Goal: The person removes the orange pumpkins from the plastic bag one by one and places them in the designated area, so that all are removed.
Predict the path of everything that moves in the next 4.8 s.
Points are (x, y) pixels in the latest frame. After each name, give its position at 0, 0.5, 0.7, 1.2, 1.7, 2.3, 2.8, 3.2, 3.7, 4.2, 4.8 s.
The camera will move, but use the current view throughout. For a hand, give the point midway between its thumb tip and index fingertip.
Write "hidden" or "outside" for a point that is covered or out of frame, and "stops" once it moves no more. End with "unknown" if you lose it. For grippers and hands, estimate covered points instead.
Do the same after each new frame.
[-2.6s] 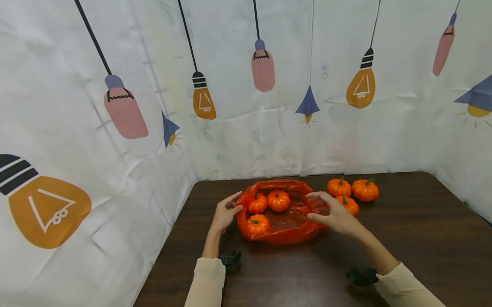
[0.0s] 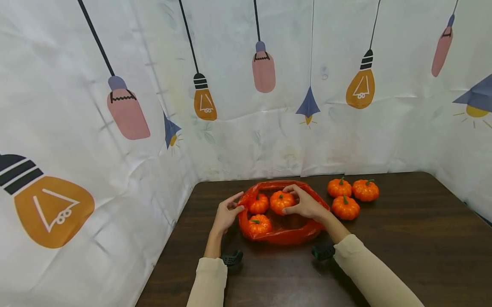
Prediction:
small orange pumpkin: (282, 203) (288, 204) (292, 205) (299, 207) (309, 209) (329, 207) (348, 205) (364, 204) (372, 205) (376, 207) (374, 209)
right hand: (277, 202) (284, 203) (287, 205) (295, 207) (306, 210) (327, 206) (348, 205) (364, 204) (371, 205) stops

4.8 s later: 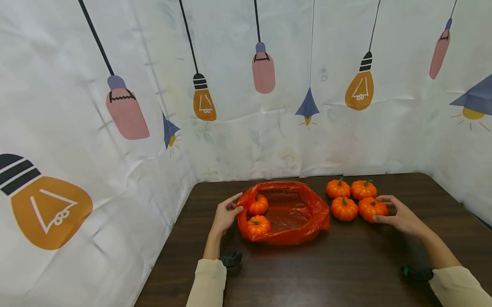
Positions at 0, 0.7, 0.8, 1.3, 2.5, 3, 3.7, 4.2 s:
right hand: (371, 209) (371, 209) (371, 209) (372, 207) (262, 212) (255, 223) (253, 226) (255, 222)

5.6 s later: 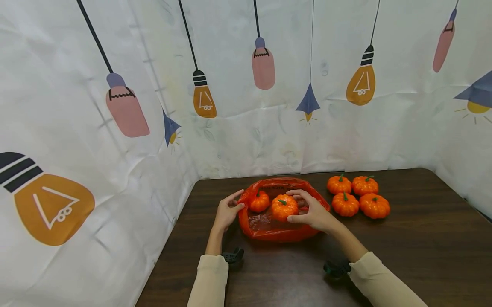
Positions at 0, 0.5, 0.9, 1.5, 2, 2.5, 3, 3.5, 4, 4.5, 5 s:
small orange pumpkin: (284, 208) (300, 210) (312, 211) (333, 215) (343, 220) (350, 224) stops
right hand: (280, 206) (297, 208) (311, 209) (332, 213) (343, 219) (351, 222) (352, 223) (351, 223) (351, 223) (354, 222) (333, 200)

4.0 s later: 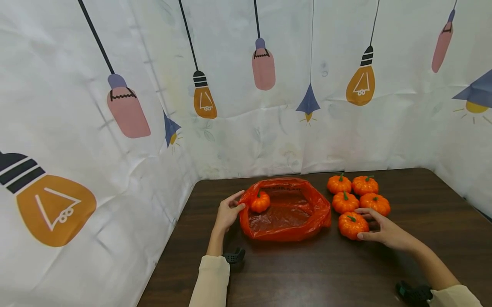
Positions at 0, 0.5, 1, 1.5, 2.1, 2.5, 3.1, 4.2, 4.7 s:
small orange pumpkin: (260, 202) (260, 202) (260, 202) (260, 202) (260, 202) (260, 202) (261, 202) (268, 204) (274, 203)
right hand: (352, 223) (355, 222) (334, 199) (280, 193) (260, 204) (256, 201) (254, 200) (262, 204) (269, 204)

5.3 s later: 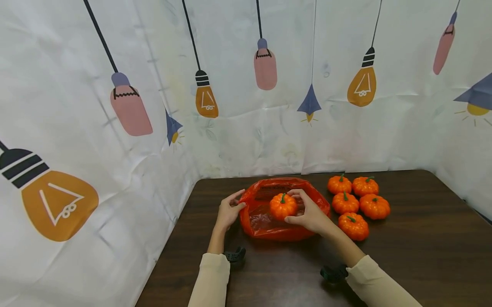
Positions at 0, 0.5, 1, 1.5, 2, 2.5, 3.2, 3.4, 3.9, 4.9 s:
small orange pumpkin: (283, 206) (296, 208) (308, 209) (324, 210) (343, 209) (360, 211) (384, 218) (388, 221) (387, 226) (385, 228)
right hand: (279, 208) (292, 209) (306, 210) (323, 210) (343, 208) (362, 213) (385, 219) (388, 221) (390, 228) (388, 230)

